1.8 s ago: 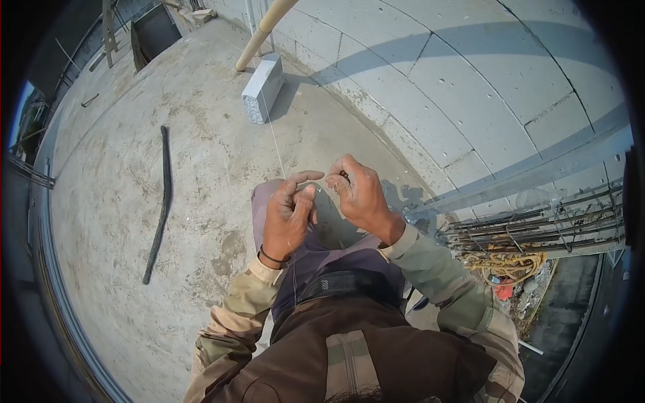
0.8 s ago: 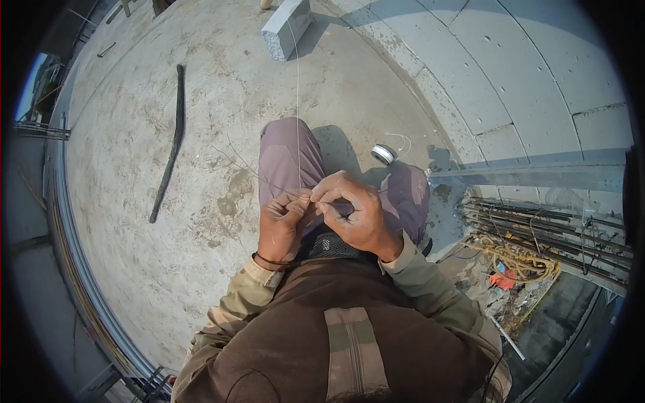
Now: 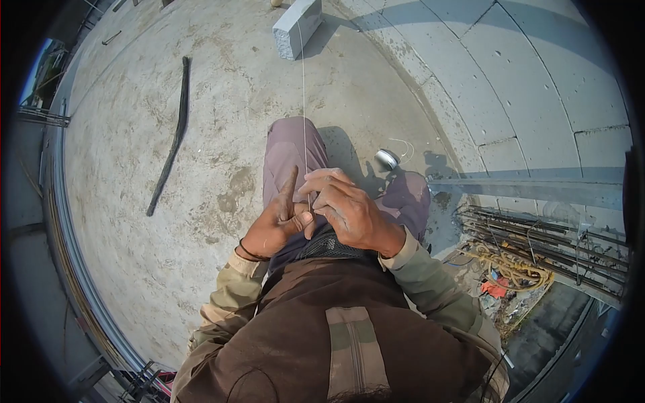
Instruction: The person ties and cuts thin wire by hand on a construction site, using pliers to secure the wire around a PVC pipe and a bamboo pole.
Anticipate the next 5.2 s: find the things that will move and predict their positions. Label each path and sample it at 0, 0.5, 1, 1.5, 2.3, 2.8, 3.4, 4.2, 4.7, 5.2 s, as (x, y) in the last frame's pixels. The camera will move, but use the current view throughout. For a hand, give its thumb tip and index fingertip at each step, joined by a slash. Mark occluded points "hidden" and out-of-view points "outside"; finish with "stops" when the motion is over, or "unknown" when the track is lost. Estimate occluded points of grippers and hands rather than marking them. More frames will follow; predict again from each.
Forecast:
white string line: (304, 131) (307, 128) (303, 123) (298, 119) (296, 124) (307, 124) (316, 116) (324, 110) (323, 99) (313, 123)
thin dark tie wire: (298, 215) (292, 197) (286, 193) (287, 191) (294, 198) (292, 197) (283, 193) (301, 183) (321, 186) (321, 192)
left hand: (313, 213)/(293, 171) (296, 199)/(260, 168) (288, 188)/(266, 174) (293, 190)/(273, 176) (292, 198)/(287, 189) (289, 192)/(290, 193) (264, 175)/(267, 176) (274, 168)/(278, 173) (319, 188)/(323, 195) (318, 178)/(327, 183)
right hand: (320, 204)/(319, 202) (312, 191)/(315, 186) (305, 187)/(309, 182) (304, 184)/(304, 180) (305, 189)/(301, 190) (308, 187)/(307, 186) (324, 190)/(320, 189) (331, 178)/(327, 177) (325, 164)/(319, 160) (335, 179)/(329, 169)

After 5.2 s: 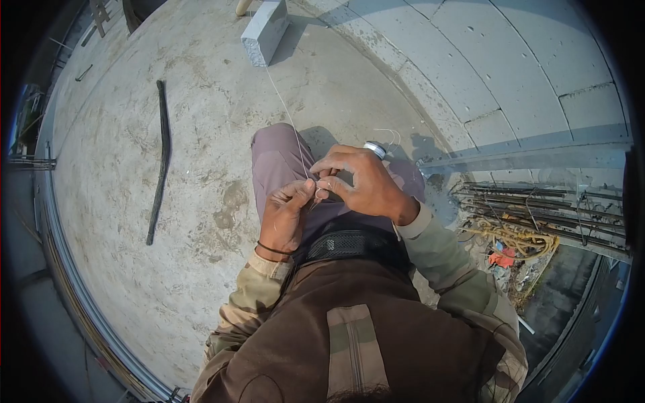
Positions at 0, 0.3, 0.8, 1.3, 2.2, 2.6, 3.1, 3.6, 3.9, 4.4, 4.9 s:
white string line: (294, 129) (290, 127) (278, 114) (271, 105) (244, 115) (255, 110) (296, 73) (390, 40) (366, 94) (357, 114) (329, 110)
thin dark tie wire: (313, 196) (314, 191) (307, 229) (314, 216) (302, 220) (317, 206) (380, 191) (375, 126) (379, 163) (281, 146) (255, 153)
left hand: (309, 183)/(318, 186) (307, 182)/(313, 181) (296, 175)/(293, 153) (283, 168)/(278, 145) (273, 173)/(251, 161) (265, 169)/(262, 162) (311, 112)/(316, 105) (331, 192)/(341, 138) (363, 162)/(365, 151) (310, 149)/(318, 144) (282, 155)/(290, 151)
right hand: (326, 182)/(318, 172) (321, 177)/(328, 173) (313, 183)/(307, 169) (298, 169)/(298, 163) (297, 166)/(297, 165) (319, 150)/(312, 158) (396, 128)/(378, 140) (425, 89)/(413, 89) (411, 152)/(402, 149) (415, 163)/(424, 148) (355, 199)/(347, 193)

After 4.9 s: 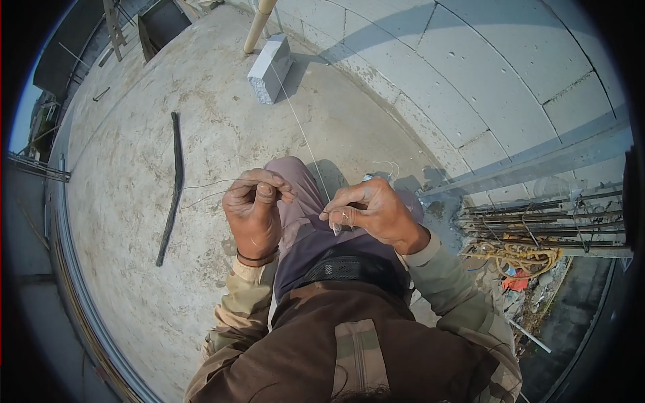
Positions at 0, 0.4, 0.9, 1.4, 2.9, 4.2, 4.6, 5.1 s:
white string line: (307, 146) (303, 145) (307, 141) (313, 135) (324, 122) (329, 118) (318, 124) (280, 111)
thin dark tie wire: (247, 181) (244, 182) (253, 177) (275, 154) (304, 172) (286, 172) (292, 161) (278, 168)
left hand: (266, 183)/(275, 180) (265, 188)/(277, 186) (259, 180)/(270, 173) (285, 168)/(304, 162) (201, 191)/(245, 178) (297, 165)/(292, 144) (297, 166)/(306, 162) (268, 160)/(268, 148)
right hand: (330, 220)/(326, 216) (325, 215)/(322, 210) (325, 198)/(325, 198) (334, 201)/(335, 201) (359, 178)/(362, 180) (358, 176)/(361, 179) (344, 186)/(347, 191) (339, 184)/(344, 192)

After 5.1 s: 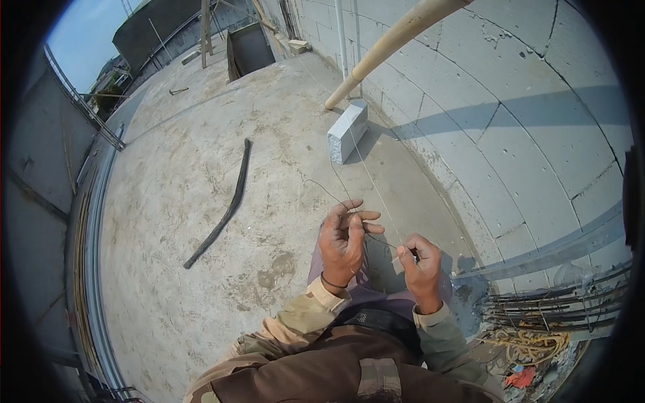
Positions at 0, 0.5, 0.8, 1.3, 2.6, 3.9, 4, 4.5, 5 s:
white string line: (371, 179) (377, 183) (380, 184) (380, 182) (385, 183) (398, 187) (397, 189) (429, 193) (459, 195)
thin dark tie wire: (361, 224) (367, 244) (382, 240) (381, 236) (380, 245) (378, 233) (378, 238) (418, 247) (481, 263)
left hand: (357, 216)/(360, 207) (356, 222)/(360, 208) (365, 230)/(366, 220) (348, 212)/(357, 192) (338, 206)/(366, 208) (339, 206)/(343, 203) (335, 205)/(339, 203) (322, 223)/(393, 219) (479, 267)/(486, 250)
right hand: (401, 249)/(403, 256) (403, 247)/(402, 256) (415, 241)/(414, 249) (418, 239)/(416, 247) (434, 242)/(431, 249) (430, 257)/(434, 265) (430, 259)/(434, 267) (477, 265)/(476, 271) (496, 279)/(498, 281)

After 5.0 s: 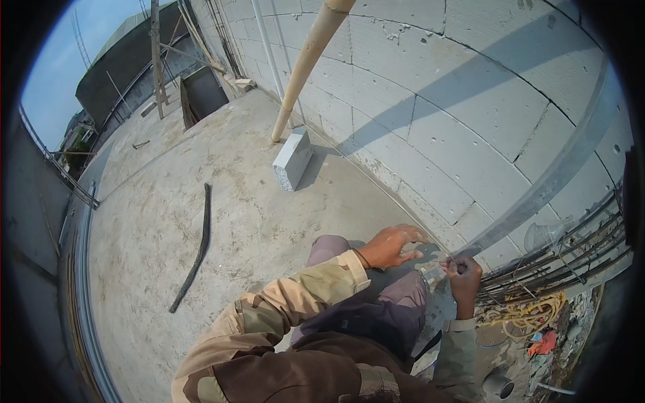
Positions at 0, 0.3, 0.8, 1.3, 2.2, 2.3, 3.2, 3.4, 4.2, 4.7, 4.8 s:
white string line: (388, 193) (370, 192) (406, 222) (404, 229) (415, 152) (406, 148) (407, 203) (397, 196) (383, 190) (404, 207) (400, 204)
thin dark tie wire: (428, 252) (420, 251) (445, 269) (439, 279) (468, 256) (458, 260) (444, 268) (445, 269) (445, 269) (434, 260) (434, 255)
left hand: (419, 255)/(425, 237) (407, 242)/(416, 217) (442, 270)/(442, 271) (437, 281)/(438, 279) (460, 252)/(459, 252) (455, 258)/(455, 259) (442, 270)/(446, 259) (449, 268)/(455, 254) (443, 266)/(452, 251) (430, 268)/(438, 262) (430, 267)/(437, 262)
right hand: (450, 263)/(452, 265) (434, 277)/(436, 276) (444, 276)/(445, 275) (443, 290)/(443, 288) (482, 262)/(487, 258) (462, 268)/(461, 266) (448, 275)/(444, 277) (447, 273)/(443, 275) (443, 274)/(437, 276) (434, 259)/(428, 259) (434, 250)/(428, 251)

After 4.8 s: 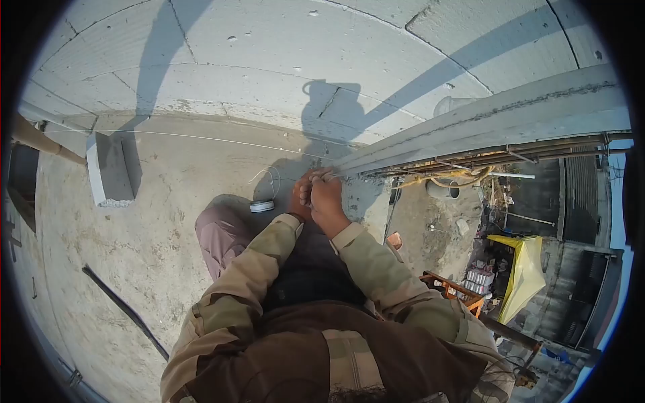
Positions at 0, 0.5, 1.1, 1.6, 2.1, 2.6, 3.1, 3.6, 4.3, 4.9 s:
white string line: (237, 142) (219, 140) (228, 141) (236, 143) (269, 149) (266, 148) (270, 148) (268, 148) (268, 146) (240, 143)
thin dark tie wire: (319, 174) (324, 160) (331, 144) (336, 165) (347, 180) (347, 178) (345, 180) (341, 174) stops
left hand: (321, 185)/(326, 174) (324, 175)/(328, 164) (335, 155)/(337, 147) (336, 157)/(340, 156) (347, 179)/(340, 167) (342, 177)/(327, 175) (351, 192)/(337, 164) (326, 163)/(324, 163) (334, 170)/(329, 161) (337, 173)/(338, 165)
right hand: (315, 174)/(309, 179) (317, 145)/(310, 145) (370, 155)/(366, 158) (354, 156)/(353, 162) (355, 184)/(359, 178) (353, 190)/(358, 178) (347, 179)/(350, 177) (345, 176)/(353, 178) (344, 174)/(351, 178) (348, 178)/(350, 177)

